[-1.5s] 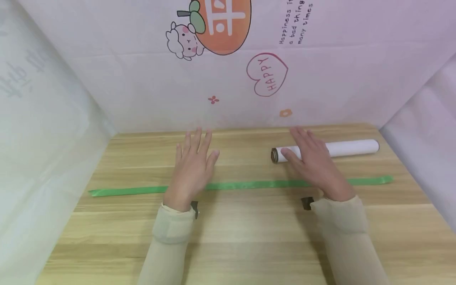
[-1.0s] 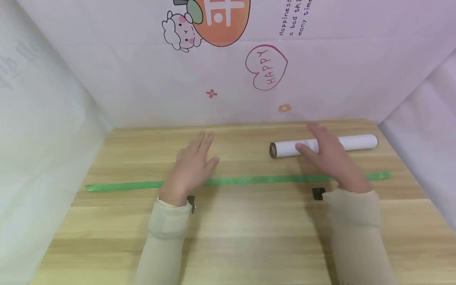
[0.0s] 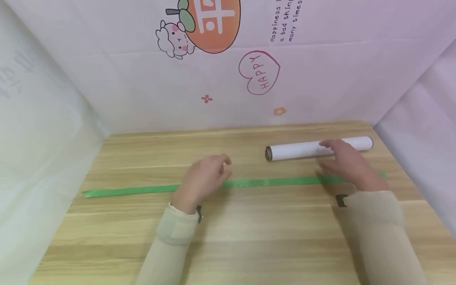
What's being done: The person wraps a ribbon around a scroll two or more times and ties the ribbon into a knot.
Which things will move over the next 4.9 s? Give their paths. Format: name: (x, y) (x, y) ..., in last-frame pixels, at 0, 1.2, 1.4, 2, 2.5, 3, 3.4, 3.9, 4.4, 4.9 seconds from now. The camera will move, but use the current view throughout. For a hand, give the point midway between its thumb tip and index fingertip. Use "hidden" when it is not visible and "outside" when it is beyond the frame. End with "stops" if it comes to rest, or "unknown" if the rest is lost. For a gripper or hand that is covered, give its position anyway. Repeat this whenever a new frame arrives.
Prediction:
white rolled paper scroll: (318, 148) (317, 148) (318, 148) (313, 144) (296, 134) (280, 139) (279, 151) (258, 166) (245, 181) (241, 187)
left hand: (234, 168) (210, 195) (210, 196) (211, 187) (213, 186) (213, 187) (212, 186) (231, 180) (193, 189) (188, 188)
right hand: (324, 154) (311, 151) (312, 151) (306, 143) (291, 134) (275, 141) (275, 144) (258, 155) (246, 159) (240, 164)

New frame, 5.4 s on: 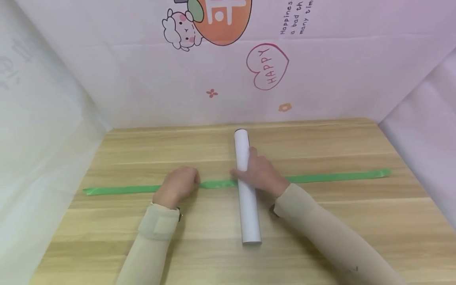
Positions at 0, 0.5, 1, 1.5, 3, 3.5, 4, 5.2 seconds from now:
green satin ribbon: (237, 183) (237, 183) (237, 183) (237, 183) (243, 182) (243, 182) (243, 183) (249, 183)
left hand: (191, 183) (193, 184) (192, 185) (180, 176) (214, 181) (199, 183) (183, 172) (130, 137)
right hand: (246, 160) (242, 162) (249, 159) (281, 176) (270, 181) (292, 174) (314, 163) (375, 130)

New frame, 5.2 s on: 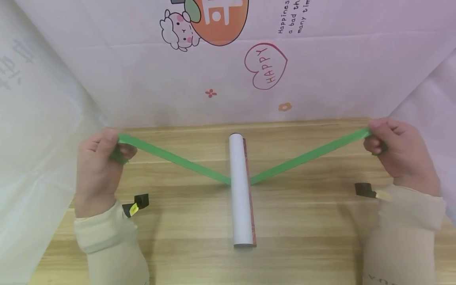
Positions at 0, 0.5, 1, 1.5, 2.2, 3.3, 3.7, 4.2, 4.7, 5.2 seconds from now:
green satin ribbon: (240, 183) (240, 183) (241, 183) (242, 184) (241, 183) (249, 157) (252, 157) (250, 155) (250, 149) (253, 147)
right hand: (374, 130) (410, 118) (423, 108) (430, 106) (322, 124) (253, 145) (255, 136) (260, 134) stops

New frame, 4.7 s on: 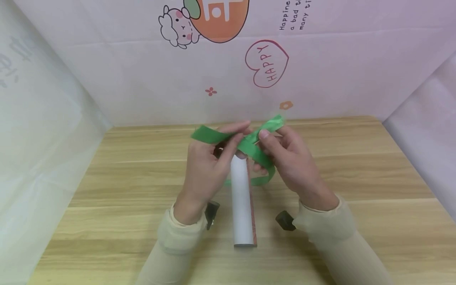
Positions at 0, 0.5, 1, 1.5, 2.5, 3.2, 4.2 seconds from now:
green satin ribbon: (251, 149) (254, 147) (249, 142) (242, 139) (249, 140) (253, 149) (241, 132)
left hand: (251, 131) (254, 137) (245, 130) (235, 125) (238, 134) (252, 148) (223, 125)
right hand: (261, 135) (261, 135) (259, 140) (264, 132) (265, 134) (265, 136) (270, 126)

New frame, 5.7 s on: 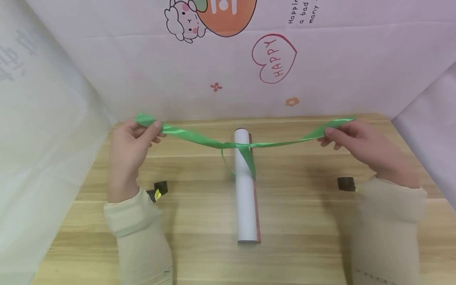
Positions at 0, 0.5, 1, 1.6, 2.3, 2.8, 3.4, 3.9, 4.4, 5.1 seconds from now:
green satin ribbon: (242, 147) (242, 157) (243, 164) (245, 168) (244, 168) (246, 163) (248, 164) stops
left hand: (166, 126) (158, 135) (150, 140) (137, 140) (138, 113) (136, 118) (136, 121) (137, 130) (202, 129) (244, 173)
right hand: (327, 136) (342, 145) (355, 146) (366, 148) (386, 115) (392, 120) (394, 125) (380, 135) (341, 136) (262, 174)

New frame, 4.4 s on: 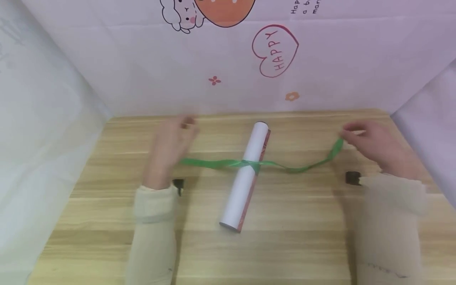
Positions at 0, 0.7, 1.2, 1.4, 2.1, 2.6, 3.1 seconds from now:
left hand: (200, 125) (243, 170) (245, 175) (243, 173) (242, 170) (241, 173) (237, 174)
right hand: (342, 133) (262, 171) (264, 167) (266, 166) (266, 163) (269, 166) (272, 168)

